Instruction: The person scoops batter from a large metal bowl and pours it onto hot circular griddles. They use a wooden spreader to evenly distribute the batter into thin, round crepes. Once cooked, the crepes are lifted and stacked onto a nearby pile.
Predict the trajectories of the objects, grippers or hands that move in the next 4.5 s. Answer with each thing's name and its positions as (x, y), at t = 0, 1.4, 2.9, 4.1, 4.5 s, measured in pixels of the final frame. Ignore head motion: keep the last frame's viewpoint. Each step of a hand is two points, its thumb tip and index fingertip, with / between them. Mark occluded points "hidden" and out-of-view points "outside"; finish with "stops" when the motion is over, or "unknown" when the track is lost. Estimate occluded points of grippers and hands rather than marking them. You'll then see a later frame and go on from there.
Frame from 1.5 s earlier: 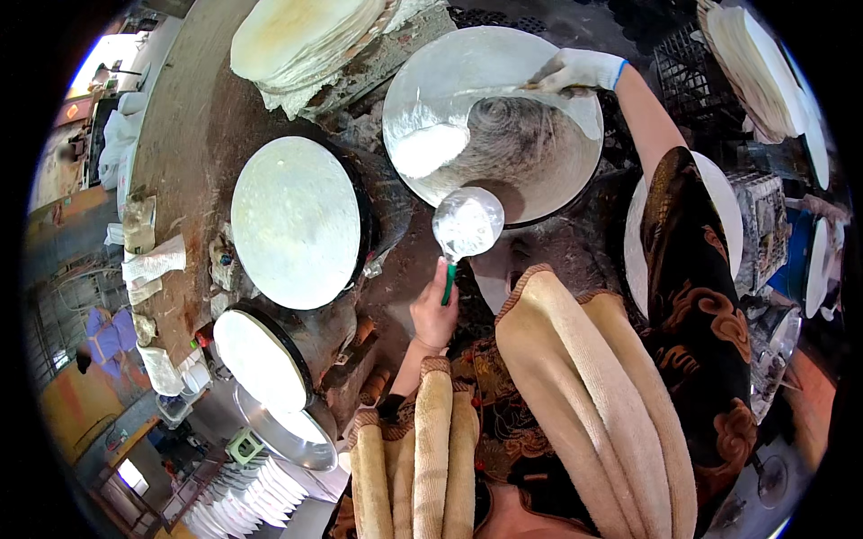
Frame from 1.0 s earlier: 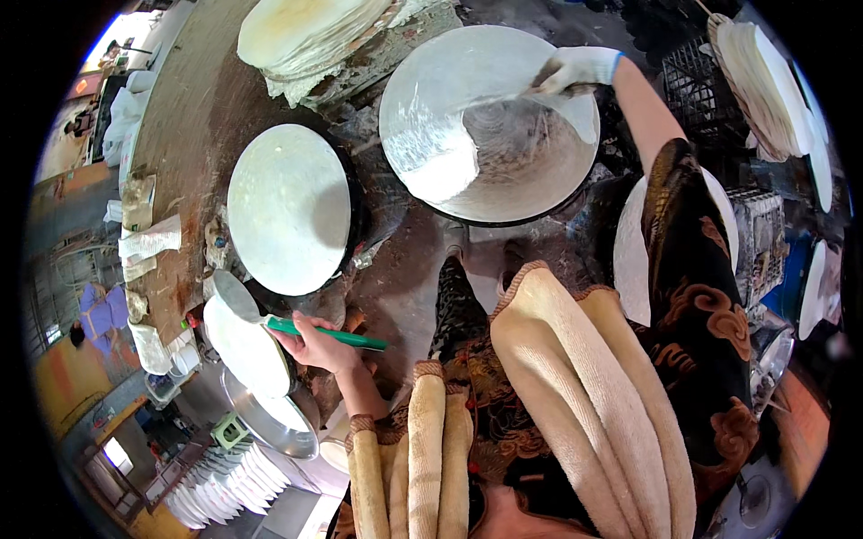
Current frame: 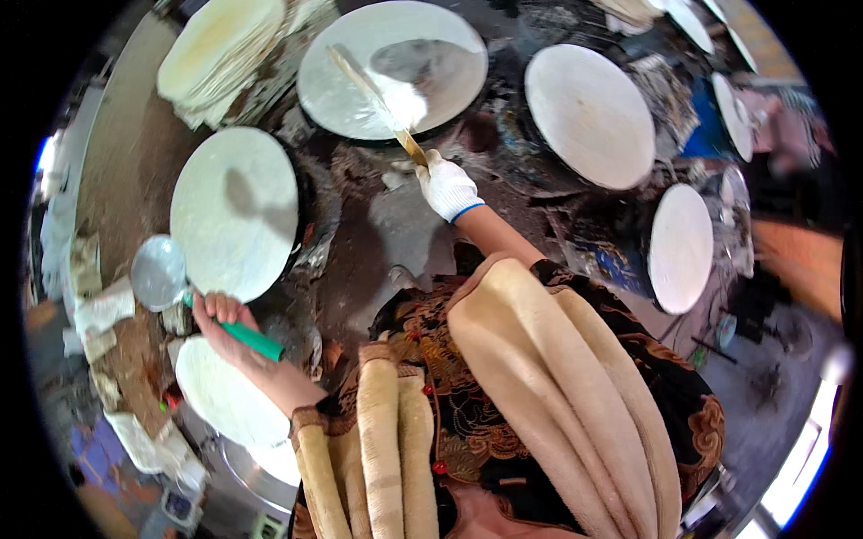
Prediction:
metal ladle with green handle: (183, 294) (198, 207) (260, 185) (314, 123) (336, 89)
long wooden spreader: (379, 104) (434, 55) (452, 39) (415, 83) (387, 78)
left hand: (190, 297)/(204, 309) (208, 235)/(217, 211) (265, 209)/(275, 187) (320, 129)/(319, 146) (356, 95)/(356, 98)
right hand: (421, 168)/(431, 165) (488, 96)/(491, 98) (459, 97)/(466, 83) (475, 126)/(466, 122) (424, 136)/(420, 126)

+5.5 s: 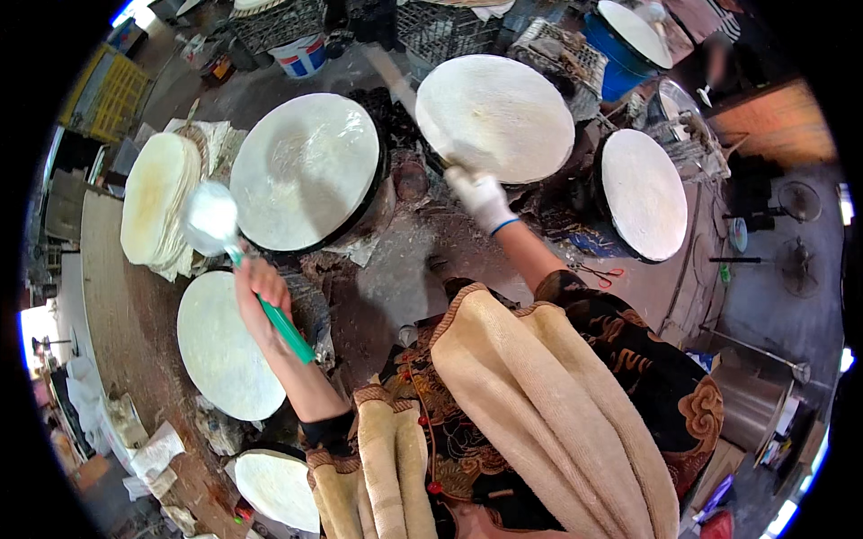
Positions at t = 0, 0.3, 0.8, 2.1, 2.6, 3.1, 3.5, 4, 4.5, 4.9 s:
metal ladle with green handle: (229, 247) (294, 288) (312, 288) (420, 534) outside (379, 530) (384, 535) (403, 535) stops
long wooden spreader: (409, 105) (475, 116) (504, 148) outside outside (347, 538) (342, 507) (329, 488) stops
left hand: (239, 262)/(244, 241) (298, 297)/(301, 287) (314, 300)/(317, 313) (434, 529)/(443, 529) outside (383, 528)/(387, 524) (387, 531)/(402, 530) (407, 530)/(418, 528) (415, 531)/(422, 529) (413, 531)/(425, 530)
right hand: (449, 173)/(446, 163) (499, 173)/(501, 159) (517, 203)/(519, 189) (258, 417)/(251, 401) (257, 442)/(245, 433) (361, 508)/(346, 501) (354, 474)/(355, 467) (341, 455)/(328, 454) (345, 459)/(333, 458) (348, 457)/(333, 457)

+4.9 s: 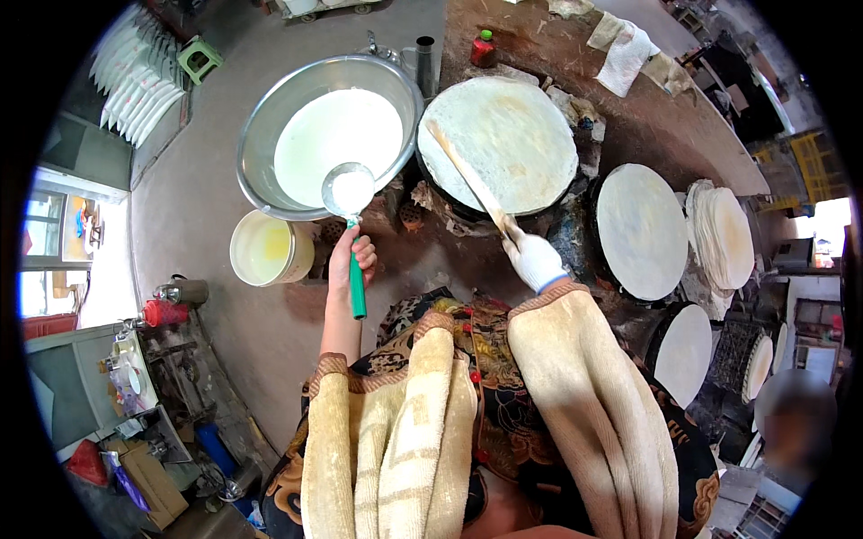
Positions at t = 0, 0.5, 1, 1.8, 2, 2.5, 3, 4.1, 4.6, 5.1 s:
metal ladle with green handle: (352, 218) (387, 213) (359, 213) (378, 168) (400, 154) (508, 160) (497, 171) (345, 177) (323, 195) (336, 119)
long wooden spreader: (472, 179) (444, 162) (346, 231) (363, 179) (386, 163) (494, 165) (484, 177) (366, 141) (348, 186) (362, 138)
thin round crepe: (498, 146) (498, 146) (498, 146) (533, 117) (591, 157) (782, 217) (741, 239) (723, 224) stops
left hand: (355, 226)/(351, 246) (387, 221)/(387, 234) (361, 234)/(353, 246) (377, 188)/(369, 197) (396, 170)/(388, 183) (499, 172)/(493, 184) (486, 186)/(488, 199) (348, 176)/(353, 186) (324, 205)/(325, 210) (342, 124)/(339, 129)
right hand: (507, 243)/(508, 222) (466, 202)/(469, 181) (587, 174)/(589, 175) (594, 125)/(595, 133) (652, 161)/(651, 167) (779, 233)/(781, 232) (716, 261)/(718, 257) (414, 164)/(416, 161) (382, 198)/(385, 210) (380, 166)/(379, 169)

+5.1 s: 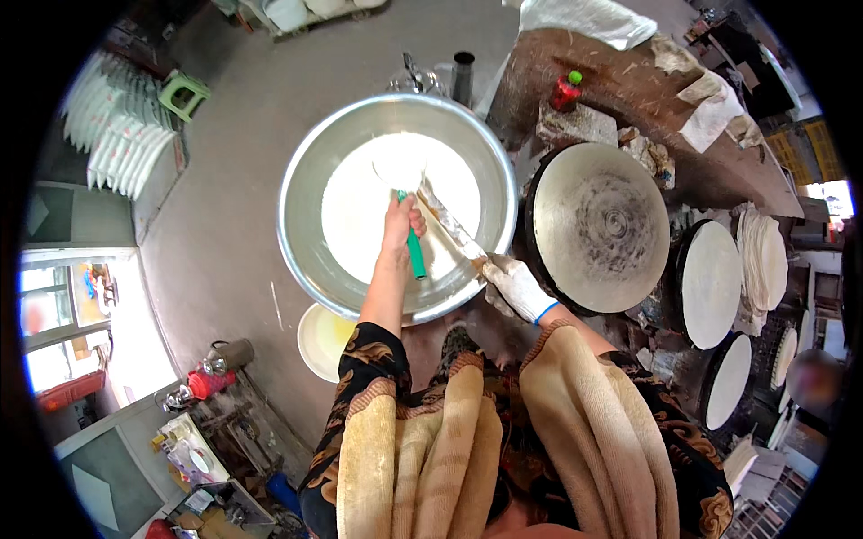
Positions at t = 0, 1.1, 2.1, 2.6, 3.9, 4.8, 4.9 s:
metal ladle with green handle: (402, 189) (384, 190) (636, 230) (630, 199) (534, 170) (486, 237) (488, 247)
long wooden spreader: (452, 225) (533, 209) (657, 260) (644, 247) (599, 202) (625, 166) (598, 178)
left hand: (411, 195)/(408, 202) (382, 207)/(383, 212) (630, 231)/(627, 231) (598, 188)/(630, 194) (503, 188)/(529, 165) (475, 270)/(478, 239) (480, 280)/(482, 250)
right hand: (487, 267)/(477, 262) (604, 282)/(595, 278) (641, 323)/(628, 316) (610, 302)/(608, 292) (596, 270)/(588, 267) (650, 223)/(640, 215) (637, 227)/(627, 218)

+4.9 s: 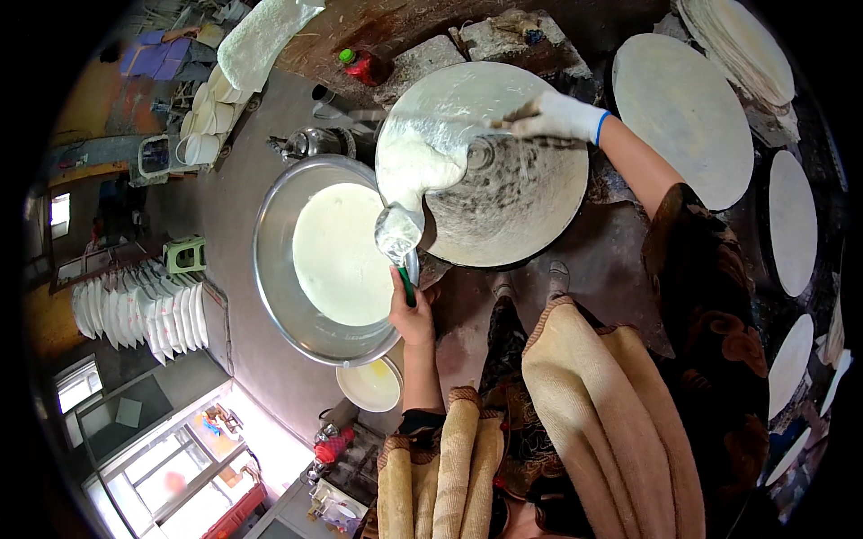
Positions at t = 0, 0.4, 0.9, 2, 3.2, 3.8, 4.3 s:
metal ladle with green handle: (399, 260) (433, 290) (330, 299) (379, 353) (333, 336) (344, 304) (356, 288)
long wooden spreader: (438, 123) (441, 119) (460, 156) (459, 194) (530, 183) (524, 155) (528, 148)
left hand: (413, 289)/(392, 268) (444, 321)/(424, 298) (362, 303)/(341, 302) (377, 349)/(382, 359) (333, 338)/(335, 333) (348, 313)/(352, 303) (357, 300)/(363, 299)
right hand: (519, 131)/(514, 125) (517, 112)/(513, 106) (543, 123)/(530, 112) (537, 127)/(524, 119) (571, 254)/(581, 246) (580, 212)/(585, 204) (590, 208)/(595, 206)

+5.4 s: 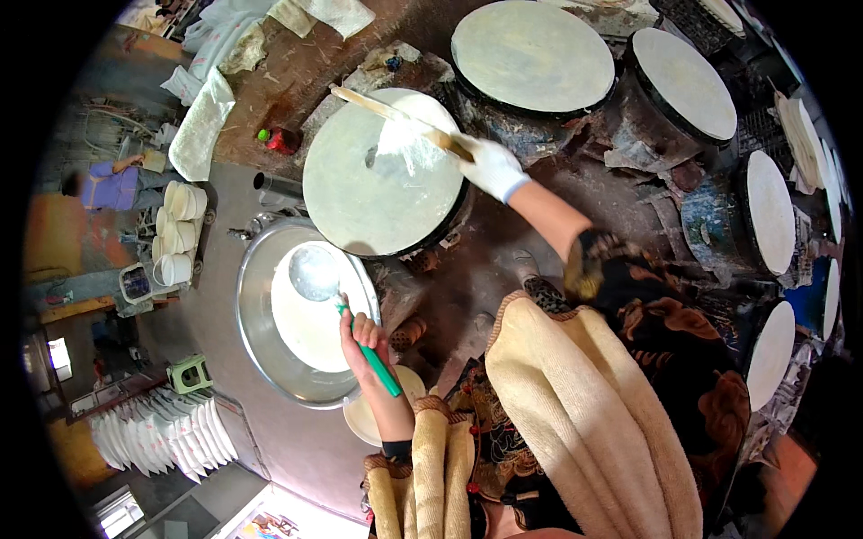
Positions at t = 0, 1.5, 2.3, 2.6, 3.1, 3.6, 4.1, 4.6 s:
metal ladle with green handle: (336, 298) (364, 193) (330, 218) (235, 293) (329, 343) (375, 271) (451, 226) (617, 270)
long wooden spreader: (402, 121) (400, 175) (400, 213) (418, 190) (480, 179) (418, 16) (439, 184) (601, 267)
left hand: (343, 313)/(348, 304) (375, 196)/(380, 195) (334, 222)/(342, 231) (243, 309)/(257, 313) (329, 345)/(334, 346) (376, 287)/(388, 270) (439, 229)/(463, 242) (607, 282)/(610, 280)
right hand: (453, 156)/(455, 137) (438, 233)/(436, 215) (440, 241)/(435, 221) (441, 252)/(439, 246) (440, 234)/(447, 220) (437, 96)/(448, 93) (491, 253)/(497, 232) (661, 319)/(647, 318)

